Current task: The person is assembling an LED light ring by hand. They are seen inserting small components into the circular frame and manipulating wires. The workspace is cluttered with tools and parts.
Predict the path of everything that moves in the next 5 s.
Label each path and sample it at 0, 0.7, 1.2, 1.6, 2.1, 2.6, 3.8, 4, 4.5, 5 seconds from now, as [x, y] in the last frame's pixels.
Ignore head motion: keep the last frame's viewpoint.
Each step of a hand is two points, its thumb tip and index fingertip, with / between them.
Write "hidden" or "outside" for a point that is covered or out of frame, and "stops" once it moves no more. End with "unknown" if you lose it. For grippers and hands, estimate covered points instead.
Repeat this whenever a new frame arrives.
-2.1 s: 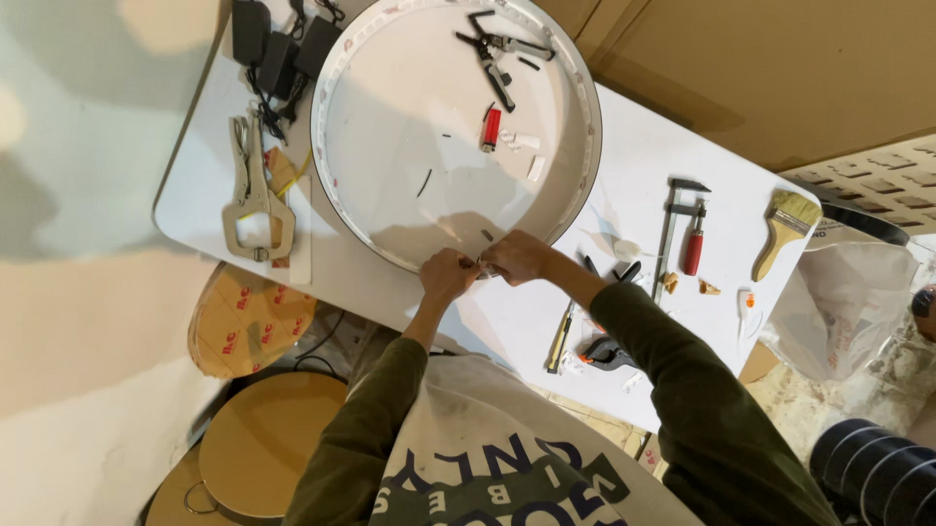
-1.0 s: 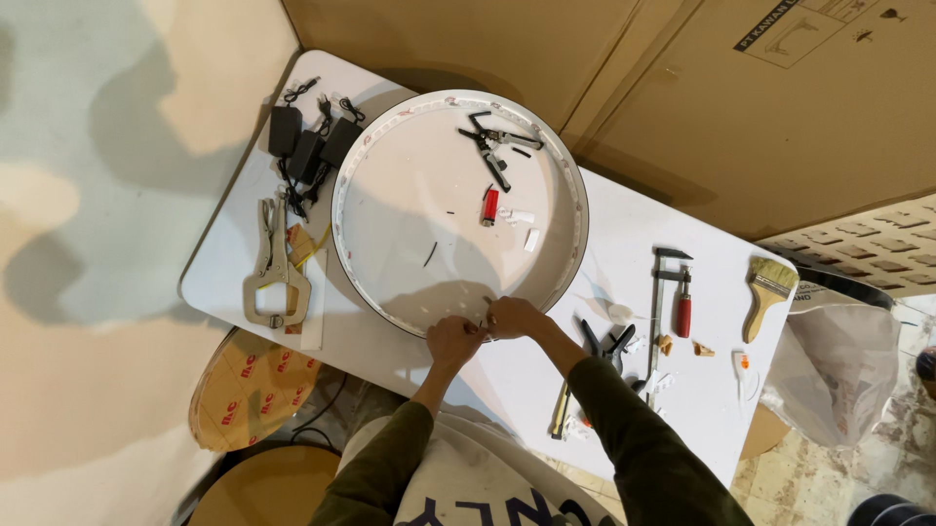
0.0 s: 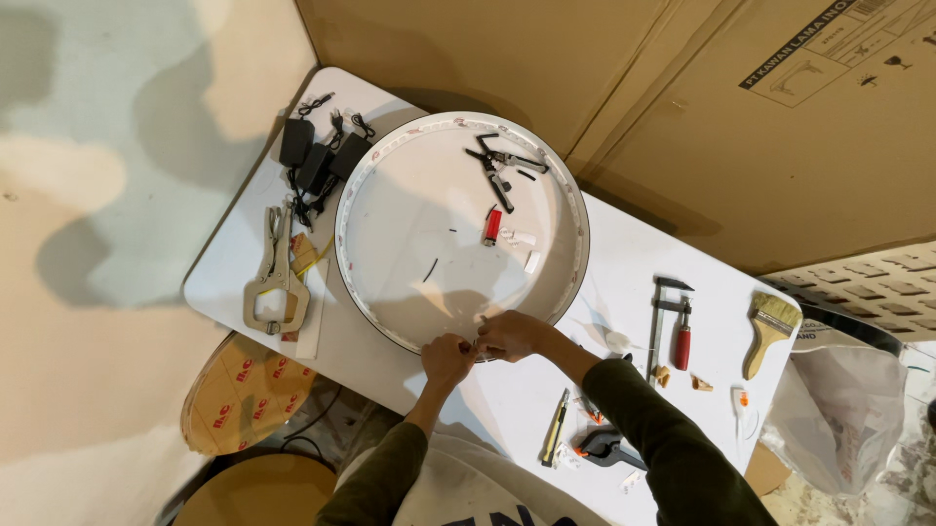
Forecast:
right hand: [489, 354]/[486, 351] [476, 348]/[485, 347] [502, 338]/[508, 344] [508, 351]/[508, 348] [489, 353]/[490, 354] [486, 343]/[496, 352] [488, 355]/[487, 355] [488, 352]/[485, 351] stops

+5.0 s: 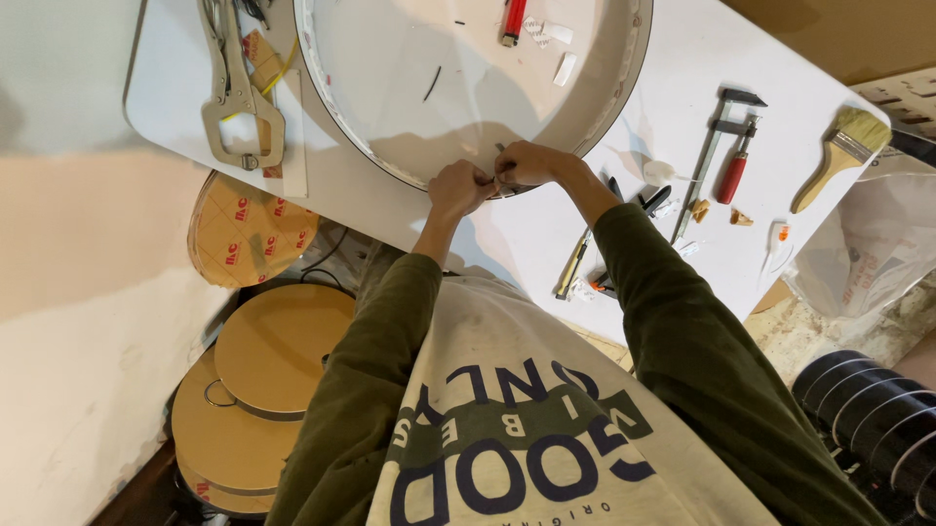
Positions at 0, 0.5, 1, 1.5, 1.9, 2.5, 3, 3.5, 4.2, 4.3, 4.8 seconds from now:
thin yellow and white LED strip wires: [497, 184] [514, 171] [504, 181] [501, 183] [499, 184] [499, 186] [500, 187] [496, 182] [505, 179] [505, 181] [498, 179]
right hand: [499, 183]/[497, 184] [529, 160]/[520, 155] [510, 180]/[503, 170] [511, 182]/[508, 181] [506, 185]/[500, 182] [502, 184]/[509, 187] [516, 184]/[507, 174] [499, 180]/[503, 178] [513, 181]/[509, 172] [512, 183]/[507, 176] [503, 182]/[501, 175]

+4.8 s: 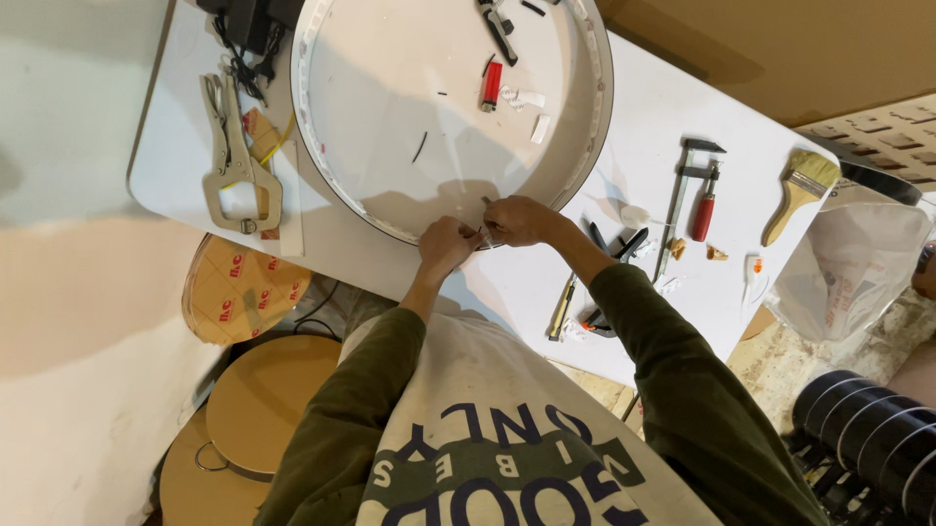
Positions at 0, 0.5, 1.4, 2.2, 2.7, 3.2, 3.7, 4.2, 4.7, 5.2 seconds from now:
thin yellow and white LED strip wires: [487, 234] [495, 215] [486, 237] [487, 235] [490, 236] [489, 236] stops
right hand: [492, 237]/[490, 230] [502, 214]/[500, 209] [493, 242]/[494, 238] [493, 239]/[494, 238] [493, 236]/[496, 233] [493, 235]/[494, 234] [497, 240]/[492, 233] [501, 225]/[498, 220] [505, 227]/[501, 224] [503, 238]/[500, 233]

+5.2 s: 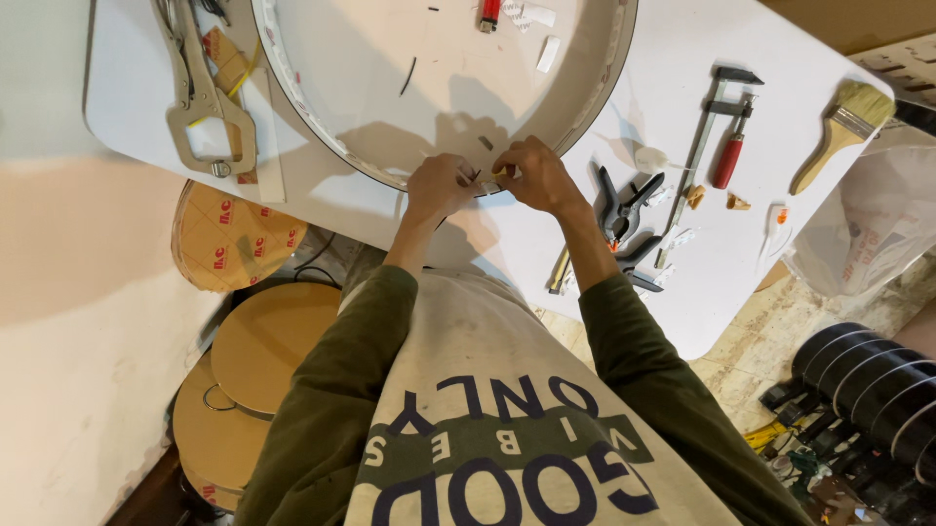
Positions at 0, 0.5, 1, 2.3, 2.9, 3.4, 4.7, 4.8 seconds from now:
left hand: [480, 189]/[472, 178] [479, 186]/[473, 176] [479, 184]/[473, 174] [475, 185]/[465, 181] [477, 188]/[464, 183] [478, 182]/[469, 177] [477, 170]/[473, 163] [477, 169]/[474, 162]
right hand: [502, 182]/[499, 175] [493, 183]/[491, 177] [487, 184]/[485, 181] [490, 167]/[484, 166] [478, 184]/[473, 181] [484, 179]/[478, 175] stops

